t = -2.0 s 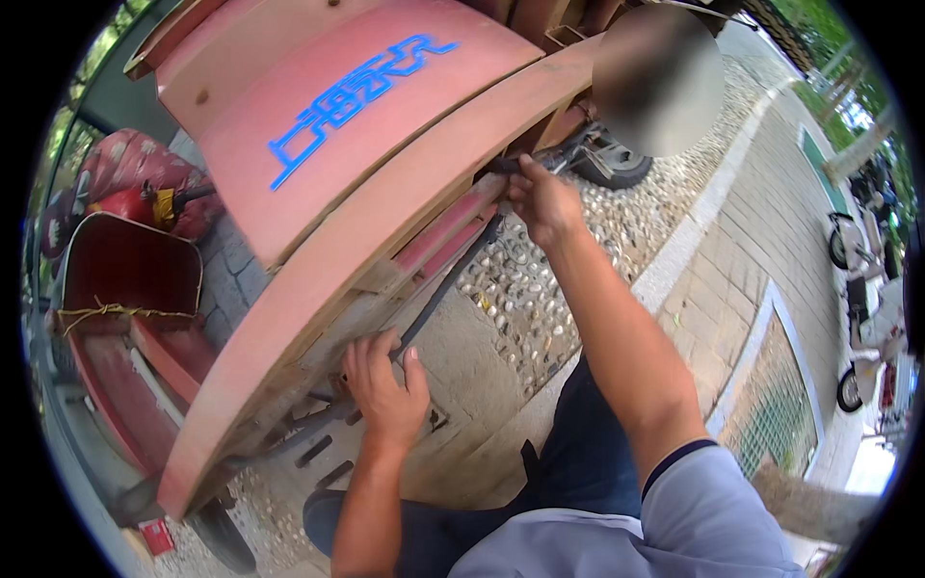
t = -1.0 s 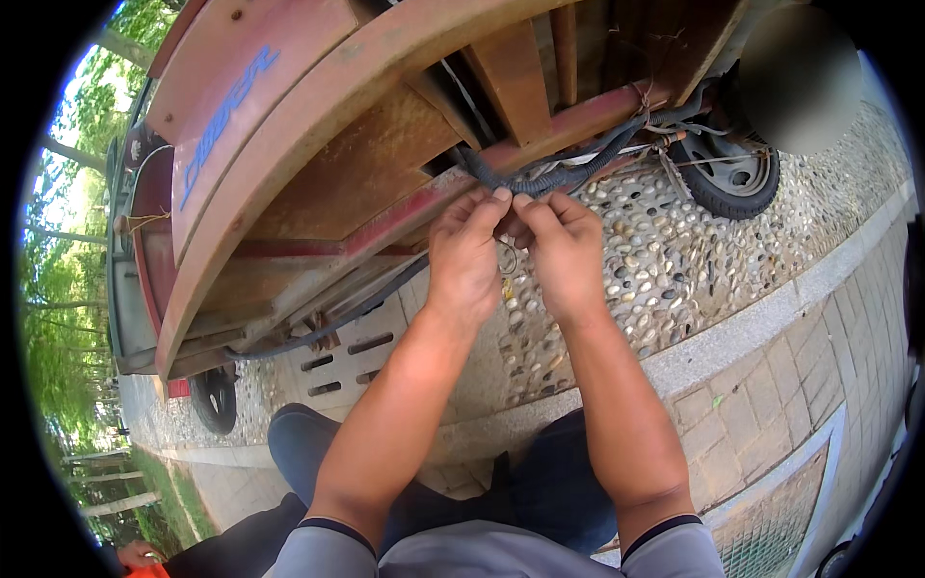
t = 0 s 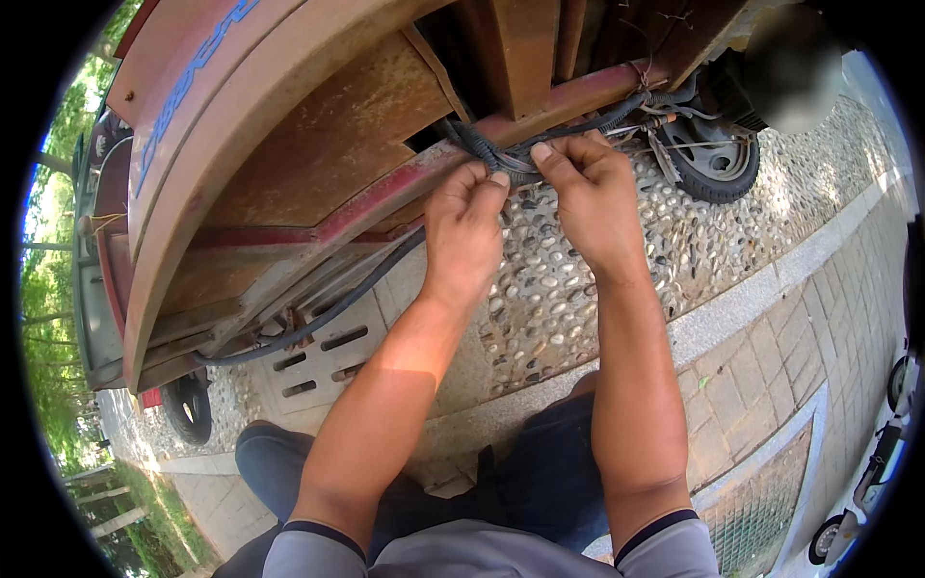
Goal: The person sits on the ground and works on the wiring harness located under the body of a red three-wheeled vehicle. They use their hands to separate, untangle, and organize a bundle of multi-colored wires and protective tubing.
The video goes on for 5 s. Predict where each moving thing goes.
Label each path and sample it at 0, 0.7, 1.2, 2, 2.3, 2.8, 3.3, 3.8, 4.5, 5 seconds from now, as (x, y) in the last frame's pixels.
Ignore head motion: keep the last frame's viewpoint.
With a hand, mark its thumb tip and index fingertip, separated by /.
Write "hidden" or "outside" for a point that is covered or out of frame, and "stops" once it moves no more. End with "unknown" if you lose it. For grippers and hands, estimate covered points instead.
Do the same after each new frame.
wiring harness with black corrugated tubing: (510, 166) (504, 161) (506, 155) (501, 169) (502, 168) (491, 169) (510, 160) (518, 162) (501, 168) (500, 175)
left hand: (501, 174)/(514, 176) (495, 171)/(503, 178) (495, 159)/(510, 174) (483, 165)/(504, 173) (488, 173)/(507, 180) (484, 178)/(497, 187) (496, 174)/(489, 179) (507, 167)/(515, 169) (487, 178)/(497, 181) (474, 169)/(474, 177)
right hand: (540, 149)/(540, 156) (540, 181)/(525, 161) (528, 179)/(526, 159) (527, 174)/(539, 163) (530, 152)/(541, 146) (512, 181)/(524, 163) (533, 152)/(531, 161) (536, 153)/(531, 163) (519, 180)/(517, 203) (523, 179)/(516, 190)

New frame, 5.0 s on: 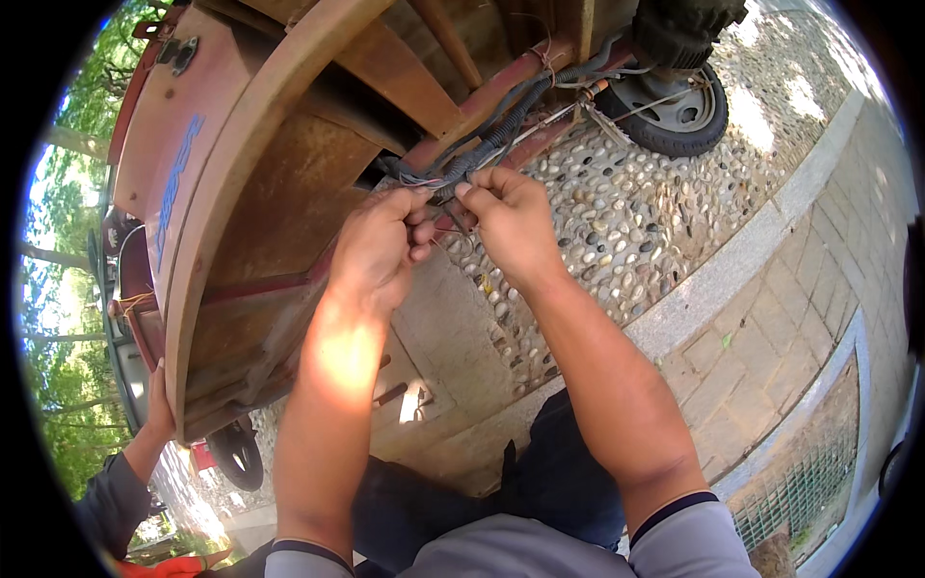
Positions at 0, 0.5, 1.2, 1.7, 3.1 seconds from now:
wiring harness with black corrugated tubing: (441, 191) (444, 177) (448, 167) (455, 170) (480, 153)
left hand: (417, 193)/(418, 200) (415, 187)/(418, 196) (428, 164)/(430, 173) (438, 163)/(440, 174) (473, 181)/(448, 171)
right hand: (462, 188)/(461, 200) (485, 148)/(477, 162) (469, 159)/(479, 170) (479, 171)/(481, 173) (497, 148)/(501, 175)

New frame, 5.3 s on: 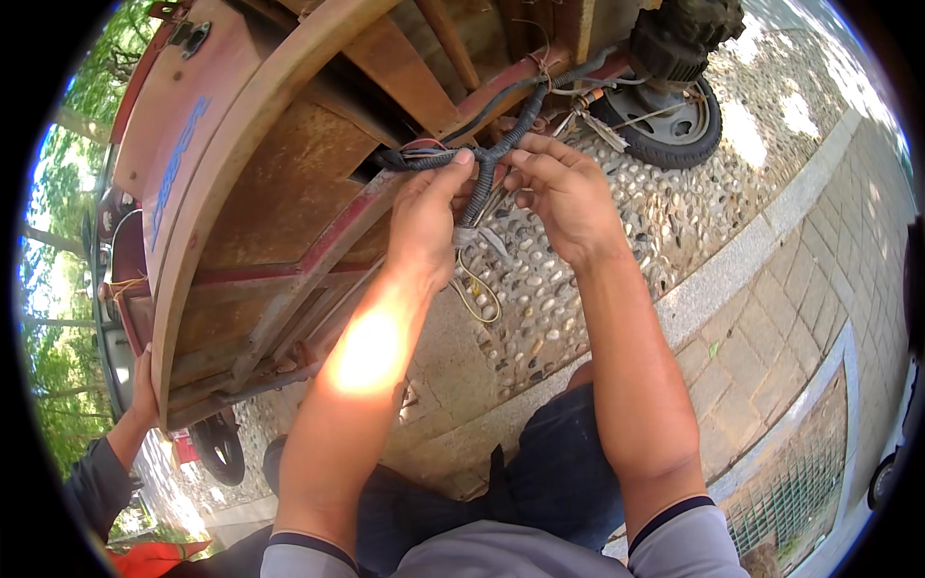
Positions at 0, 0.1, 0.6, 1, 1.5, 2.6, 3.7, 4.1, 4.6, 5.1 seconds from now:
wiring harness with black corrugated tubing: (486, 158) (486, 155) (492, 165) (494, 162) (490, 164) (477, 166) (517, 164) (494, 165) (503, 168) (503, 189)
left hand: (466, 157)/(486, 164) (462, 147)/(488, 159) (485, 158)/(489, 160) (487, 146)/(505, 158) (472, 145)/(489, 160) (474, 167)/(475, 173) (513, 179)/(499, 156) (498, 175)/(493, 165) (503, 183)/(500, 173) (502, 207)/(497, 194)
right hand: (518, 156)/(506, 145) (513, 156)/(504, 143) (505, 143)/(494, 146) (512, 159)/(496, 142) (514, 169)/(505, 176) (505, 162)/(502, 151) (546, 162)/(550, 176) (519, 151)/(505, 137) (514, 169)/(510, 151) (527, 125)/(531, 121)

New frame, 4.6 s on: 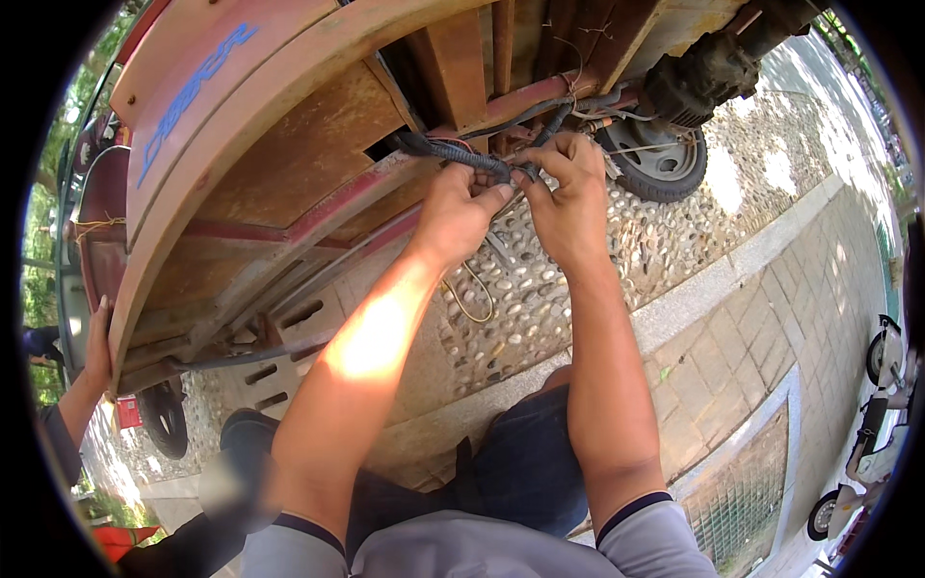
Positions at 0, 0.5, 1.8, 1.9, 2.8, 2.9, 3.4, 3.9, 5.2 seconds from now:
wiring harness with black corrugated tubing: (513, 173) (505, 193) (508, 175) (512, 173) (503, 178) (501, 175) (495, 169) (492, 186) (490, 174)
left hand: (509, 187)/(507, 177) (503, 209)/(499, 196) (500, 188)/(487, 184) (502, 191)/(487, 182) (492, 195)/(489, 184) (488, 198)/(486, 182) (487, 179)/(488, 187) (482, 168)/(487, 179) (491, 169)/(498, 174)
right hand: (524, 176)/(525, 158) (541, 137)/(544, 134) (523, 150)/(519, 182) (525, 151)/(521, 183) (550, 156)/(544, 154) (541, 166)/(541, 159) (502, 188)/(511, 181) (505, 212)/(509, 202) (511, 175)/(512, 166)

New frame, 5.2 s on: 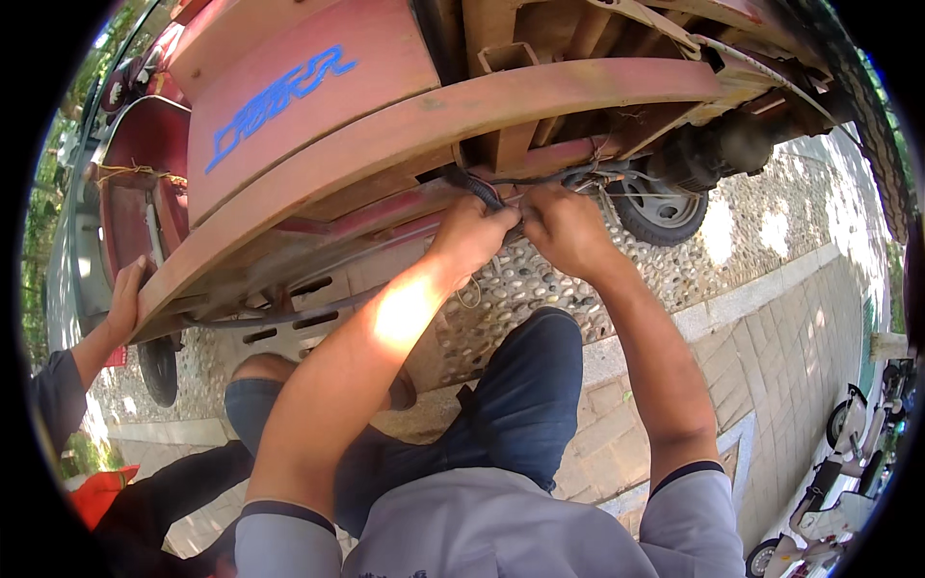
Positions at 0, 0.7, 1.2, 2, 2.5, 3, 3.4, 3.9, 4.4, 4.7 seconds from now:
wiring harness with black corrugated tubing: (512, 212) (516, 224) (501, 221) (496, 224) (493, 231) (493, 231) (501, 226) (505, 226) (509, 219) (510, 218)
left hand: (513, 210)/(517, 212) (502, 231)/(512, 216) (491, 227)/(497, 228) (485, 210)/(495, 209) (477, 218)/(486, 218) (481, 217)/(487, 211) (481, 210)/(489, 208) (490, 218)/(494, 211) (498, 210)/(499, 210) (499, 209)/(500, 208)
right hand: (528, 218)/(531, 210) (527, 231)/(533, 221) (515, 228)/(521, 217) (512, 223)/(518, 217) (530, 235)/(531, 240) (505, 229)/(500, 255) (532, 241)/(521, 256) (520, 240)/(519, 231) (524, 234)/(525, 229) (525, 232)/(521, 231)

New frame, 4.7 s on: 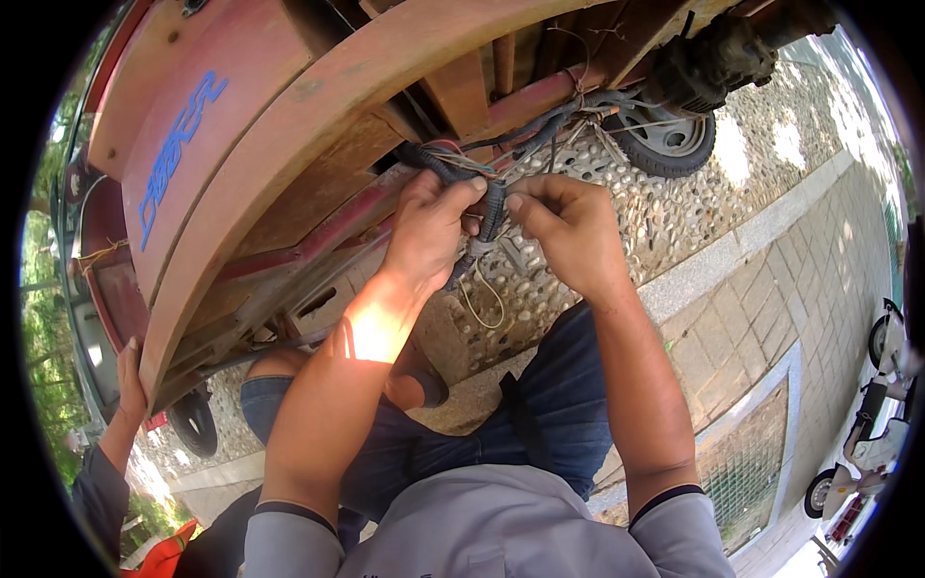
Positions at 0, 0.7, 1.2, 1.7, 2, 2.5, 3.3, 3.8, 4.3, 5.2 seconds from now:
wiring harness with black corrugated tubing: (494, 186) (489, 193) (498, 198) (507, 189) (507, 189) (512, 187) (486, 198) (494, 183) (495, 183) (478, 200)
left hand: (478, 179)/(480, 178) (493, 213)/(485, 179) (512, 227)/(506, 219) (515, 218)/(500, 214) (506, 208)/(498, 207) (510, 191)/(501, 202) (480, 205)/(475, 205) (480, 163)/(490, 177) (477, 149)/(486, 170) (458, 195)/(478, 185)
right hand: (515, 200)/(511, 199) (504, 189)/(512, 205) (512, 181)/(515, 204) (524, 183)/(525, 199) (513, 203)/(524, 192) (529, 202)/(530, 189) (491, 222)/(493, 221) (517, 152)/(508, 169) (560, 176)/(535, 180) (495, 196)/(484, 196)

